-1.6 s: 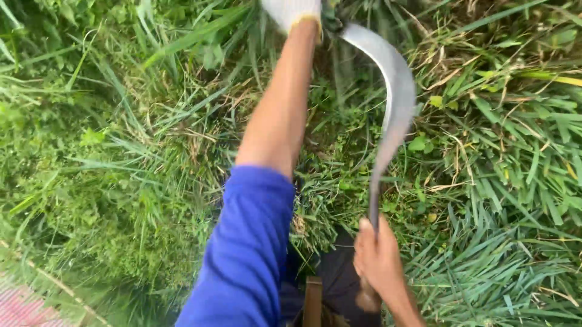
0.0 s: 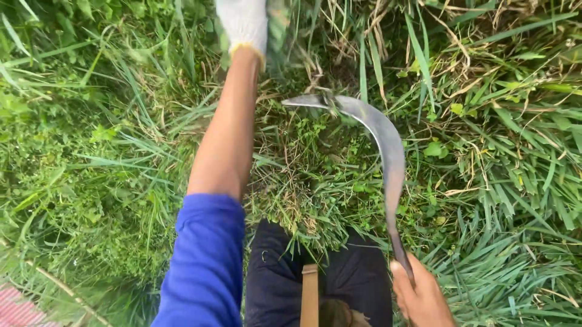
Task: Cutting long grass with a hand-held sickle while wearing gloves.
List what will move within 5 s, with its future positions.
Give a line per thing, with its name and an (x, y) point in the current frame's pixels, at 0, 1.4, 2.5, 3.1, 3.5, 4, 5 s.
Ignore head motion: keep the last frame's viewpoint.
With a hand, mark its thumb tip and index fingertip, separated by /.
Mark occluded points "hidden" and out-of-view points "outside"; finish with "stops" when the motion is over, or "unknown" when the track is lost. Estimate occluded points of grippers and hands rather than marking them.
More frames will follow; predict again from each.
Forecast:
curved sickle with wooden handle: (394, 177) outside (314, 301) (225, 294) (185, 209) (180, 147) (166, 224)
bunch of leafy weeds: hidden hidden hidden hidden (114, 189) (114, 189) (129, 231)
right hand: (390, 265)/(392, 272) outside outside outside/(270, 324) (234, 256)/(234, 252) (207, 197)/(211, 203) (191, 252)/(194, 252)

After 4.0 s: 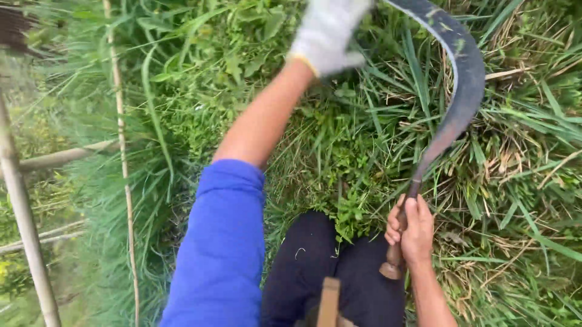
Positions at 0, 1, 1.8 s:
curved sickle with wooden handle: (453, 125) (283, 148) (370, 122)
bunch of leafy weeds: (255, 53) (224, 108) (190, 202)
left hand: (359, 61)/(359, 14) (209, 133)/(205, 136) (197, 227)/(187, 229)
right hand: (414, 200)/(403, 206) (286, 202)/(290, 205) (352, 195)/(353, 200)

